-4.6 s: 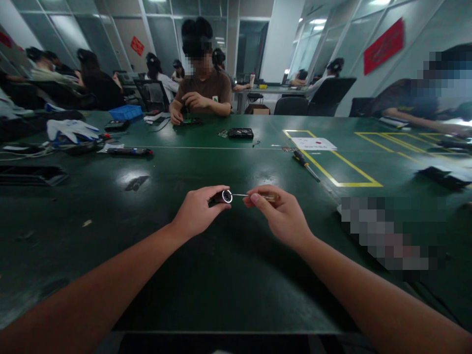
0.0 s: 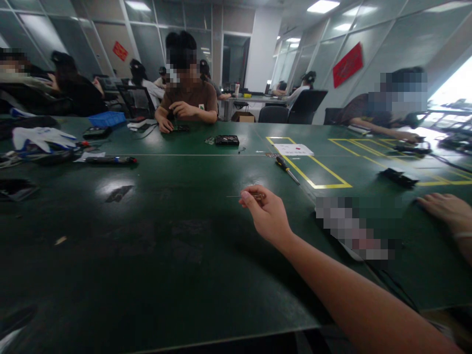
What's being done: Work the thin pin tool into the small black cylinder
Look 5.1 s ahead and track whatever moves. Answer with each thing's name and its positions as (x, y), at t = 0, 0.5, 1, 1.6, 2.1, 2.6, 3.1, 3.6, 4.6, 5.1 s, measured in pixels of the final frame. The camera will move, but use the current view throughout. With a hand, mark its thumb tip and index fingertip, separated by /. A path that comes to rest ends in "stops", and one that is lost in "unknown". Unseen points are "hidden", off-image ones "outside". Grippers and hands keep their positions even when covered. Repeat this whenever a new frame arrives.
thin pin tool with amber handle: (250, 197) (249, 197) (248, 196) (255, 203) (243, 214) (242, 214) stops
right hand: (243, 193)/(241, 195) (241, 194)/(239, 197) (240, 196)/(239, 196) (252, 195)/(251, 203) (237, 213)/(237, 216) (233, 215)/(234, 217) stops

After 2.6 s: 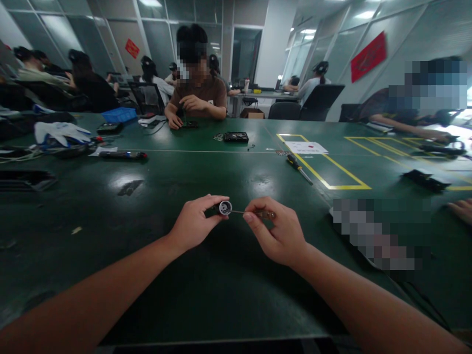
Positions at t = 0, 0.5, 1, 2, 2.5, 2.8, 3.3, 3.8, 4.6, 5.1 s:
thin pin tool with amber handle: (254, 213) (252, 216) (251, 216) (250, 216) (251, 214) (251, 206) (248, 199) (248, 202) (238, 210) (239, 207)
small black cylinder with silver rim: (223, 207) (226, 210) (221, 208) (222, 209) (222, 207) (222, 207) (217, 204) (217, 203) (211, 200) (209, 198)
left hand: (227, 215)/(231, 200) (227, 216)/(232, 202) (226, 215)/(229, 200) (226, 216)/(230, 201) (224, 214)/(228, 199) (223, 214)/(229, 200) (221, 211)/(225, 195) (220, 210)/(224, 194) (213, 205)/(217, 192) (213, 203)/(216, 190)
right hand: (245, 214)/(246, 216) (243, 218)/(243, 219) (243, 219)/(242, 220) (243, 218)/(242, 219) (244, 216)/(244, 218) (246, 205)/(246, 208) (256, 189)/(256, 194) (247, 199)/(248, 201) (237, 207)/(232, 217) (239, 206)/(233, 212)

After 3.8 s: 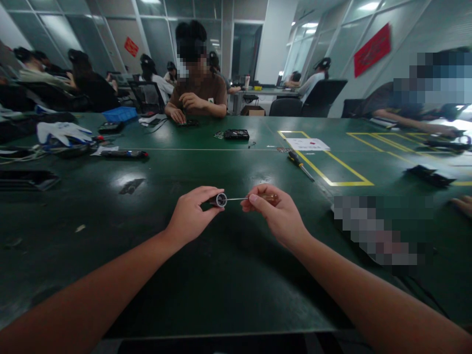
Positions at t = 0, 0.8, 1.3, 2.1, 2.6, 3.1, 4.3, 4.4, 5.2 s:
thin pin tool with amber handle: (249, 199) (239, 207) (240, 204) (245, 206) (244, 206) (243, 207) (247, 198) (248, 197) (246, 204)
small black cylinder with silver rim: (218, 201) (212, 198) (210, 195) (215, 198) (215, 199) (215, 200) (218, 203) stops
left hand: (221, 207)/(225, 191) (214, 202)/(218, 189) (214, 200)/(217, 187) (216, 203)/(221, 189) (217, 204)/(222, 190) (216, 204)/(222, 190) (219, 209)/(227, 193) stops
right hand: (248, 196)/(249, 197) (238, 204)/(233, 214) (240, 203)/(234, 209) (242, 206)/(235, 203) (243, 207)/(237, 206) (240, 207)/(233, 209) (246, 197)/(242, 196) (247, 196)/(243, 195) (244, 205)/(240, 202)

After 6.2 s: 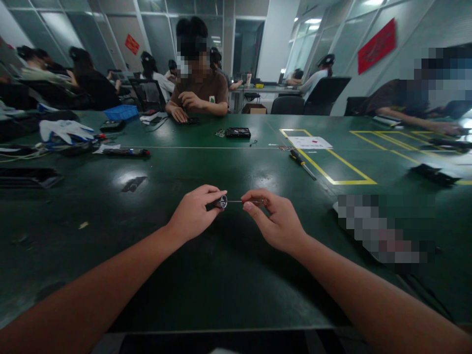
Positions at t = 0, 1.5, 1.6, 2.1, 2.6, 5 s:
thin pin tool with amber handle: (248, 202) (248, 203) (249, 203) (256, 194) stops
right hand: (246, 204)/(242, 201) (246, 205)/(242, 204) (246, 205)/(243, 203) (254, 196)/(250, 194) stops

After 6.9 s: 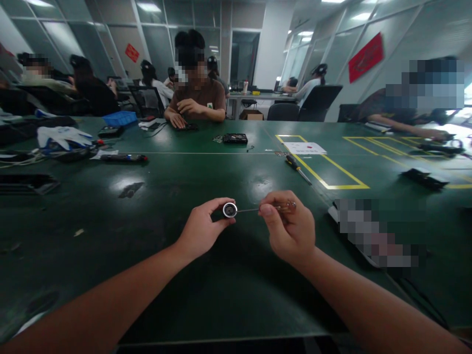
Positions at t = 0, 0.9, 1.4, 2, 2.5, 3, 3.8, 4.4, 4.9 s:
thin pin tool with amber handle: (268, 208) (262, 209) (262, 209) (259, 208) (259, 209) (253, 214) (258, 210) (257, 209) (252, 212)
left hand: (233, 219)/(235, 201) (232, 220)/(235, 202) (231, 220)/(235, 203) (232, 222)/(240, 208) (231, 222)/(240, 207) (232, 224)/(241, 215) (232, 222)/(236, 204) stops
right hand: (261, 205)/(262, 208) (255, 206)/(255, 209) (256, 206)/(256, 210) (251, 206)/(252, 212) (251, 205)/(252, 212) (243, 215)/(243, 217) (251, 209)/(252, 214) (249, 209)/(250, 212) (246, 212)/(246, 214)

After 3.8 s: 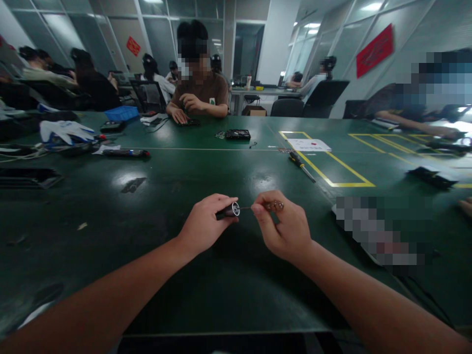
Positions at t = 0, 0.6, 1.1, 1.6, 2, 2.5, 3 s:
small round metal insert: hidden hidden hidden (235, 210) (235, 210) (236, 213) (253, 219)
right hand: (255, 206)/(256, 210) (253, 206)/(254, 209) (250, 208)/(250, 211) (246, 210)/(247, 212) (251, 204)/(252, 207) (247, 206)/(246, 207) (258, 198)/(256, 202)

